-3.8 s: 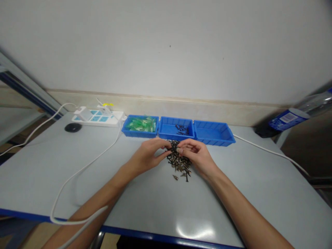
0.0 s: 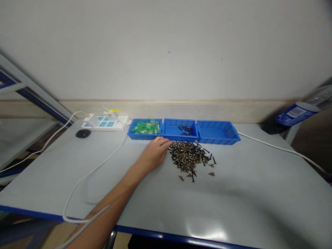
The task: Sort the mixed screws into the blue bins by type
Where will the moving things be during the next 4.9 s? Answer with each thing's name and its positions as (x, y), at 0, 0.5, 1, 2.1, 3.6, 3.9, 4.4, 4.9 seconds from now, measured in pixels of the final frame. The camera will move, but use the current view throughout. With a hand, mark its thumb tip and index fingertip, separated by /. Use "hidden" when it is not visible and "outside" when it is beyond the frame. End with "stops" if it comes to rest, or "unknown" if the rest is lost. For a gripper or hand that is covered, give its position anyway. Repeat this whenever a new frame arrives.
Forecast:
left hand: (168, 147)/(175, 144) (165, 149)/(174, 144) (166, 145)/(167, 146) (178, 146)/(176, 143) (168, 149)/(169, 152) (166, 147)/(167, 150) (172, 142)/(173, 142) (175, 145)/(175, 145)

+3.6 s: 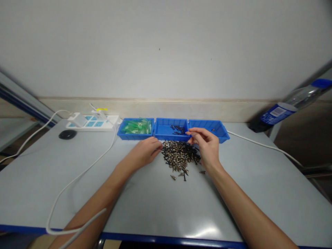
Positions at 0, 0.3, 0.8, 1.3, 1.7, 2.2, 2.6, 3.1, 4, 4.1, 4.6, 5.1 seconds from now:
small dark screw: hidden hidden (165, 141) (168, 143) (179, 135) hidden hidden hidden hidden hidden hidden hidden
left hand: (160, 149)/(161, 152) (158, 147)/(159, 150) (164, 142)/(164, 142) (166, 145)/(166, 145) (159, 149)/(161, 150) (158, 146)/(159, 149) (162, 148)/(163, 149) (164, 151)/(166, 152) (169, 153)/(169, 149) (166, 151)/(169, 145) (161, 147)/(163, 149) (165, 142)/(167, 140)
right hand: (192, 133)/(190, 131) (191, 134)/(187, 132) (176, 145)/(173, 139) (173, 148)/(172, 144) (186, 134)/(184, 127) (185, 136)/(182, 132) (181, 138)/(177, 137) (180, 140)/(177, 138) (174, 152)/(172, 149) (177, 148)/(173, 146) (190, 133)/(188, 128) (183, 138)/(181, 135)

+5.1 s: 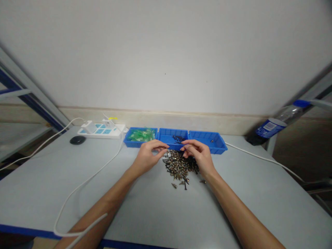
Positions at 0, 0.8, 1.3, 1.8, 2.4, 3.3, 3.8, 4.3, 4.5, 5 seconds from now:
small silver screw: (169, 149) (174, 153) (185, 145) hidden hidden hidden hidden hidden hidden hidden
small silver screw: hidden hidden hidden hidden hidden hidden hidden (171, 151) (172, 154) (191, 144)
left hand: (167, 149)/(169, 148) (174, 154)/(170, 151) (167, 153)/(170, 151) (163, 155)/(166, 158) (163, 153)/(168, 152) (164, 156)/(167, 158) (165, 154)/(167, 154) (171, 153)/(169, 145) (173, 155)/(169, 146) (163, 154)/(166, 151)
right hand: (184, 146)/(182, 143) (176, 151)/(174, 149) (186, 142)/(187, 141) (196, 138)/(194, 137) (193, 139)/(191, 138) (182, 147)/(179, 146) (183, 146)/(179, 146) (176, 153)/(174, 149) (172, 157)/(170, 150) (194, 138)/(198, 136)

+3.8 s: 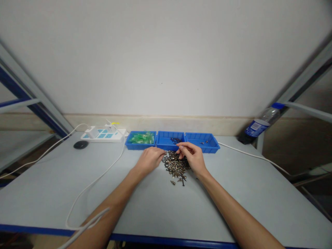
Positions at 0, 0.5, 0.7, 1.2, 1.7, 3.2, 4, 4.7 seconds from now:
small silver screw: hidden (169, 151) (170, 153) (187, 144) hidden hidden hidden hidden
left hand: (164, 155)/(166, 155) (170, 152)/(168, 146) (171, 154)/(167, 146) (162, 155)/(165, 152) (161, 152)/(164, 153) unknown
right hand: (179, 146)/(176, 146) (173, 152)/(172, 149) (170, 156)/(168, 150) (189, 138)/(193, 137) (185, 142)/(185, 141) (182, 144)/(181, 141) (177, 151)/(175, 148) (174, 153)/(173, 150)

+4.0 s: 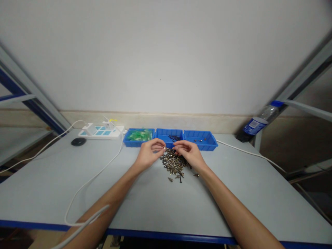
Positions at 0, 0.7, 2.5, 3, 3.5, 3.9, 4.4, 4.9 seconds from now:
left hand: (167, 149)/(165, 146) (169, 149)/(167, 146) (161, 155)/(165, 155) (161, 152)/(162, 155) (165, 149)/(168, 148) (170, 151)/(167, 144) (170, 153)/(169, 148) (168, 154)/(169, 151)

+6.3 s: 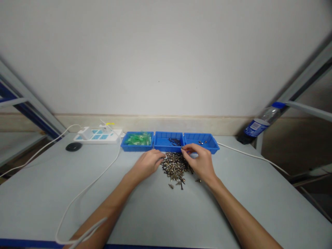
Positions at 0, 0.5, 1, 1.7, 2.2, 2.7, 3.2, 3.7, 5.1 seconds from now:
small dark screw: hidden hidden hidden hidden (162, 155) (170, 157) (179, 145) hidden hidden
left hand: (162, 160)/(166, 159) (161, 158)/(162, 160) (165, 154)/(167, 153) (164, 160)/(166, 160) (160, 159)/(162, 159) (169, 157)/(168, 156) (161, 159)/(168, 157) (159, 157)/(165, 156) (168, 164)/(168, 157)
right hand: (185, 150)/(183, 150) (189, 147)/(186, 143) (180, 152)/(178, 149) (176, 157)/(175, 155) (177, 156)/(175, 154) (173, 162)/(171, 157) (182, 149)/(183, 137) (184, 148)/(183, 141) (175, 157)/(174, 152)

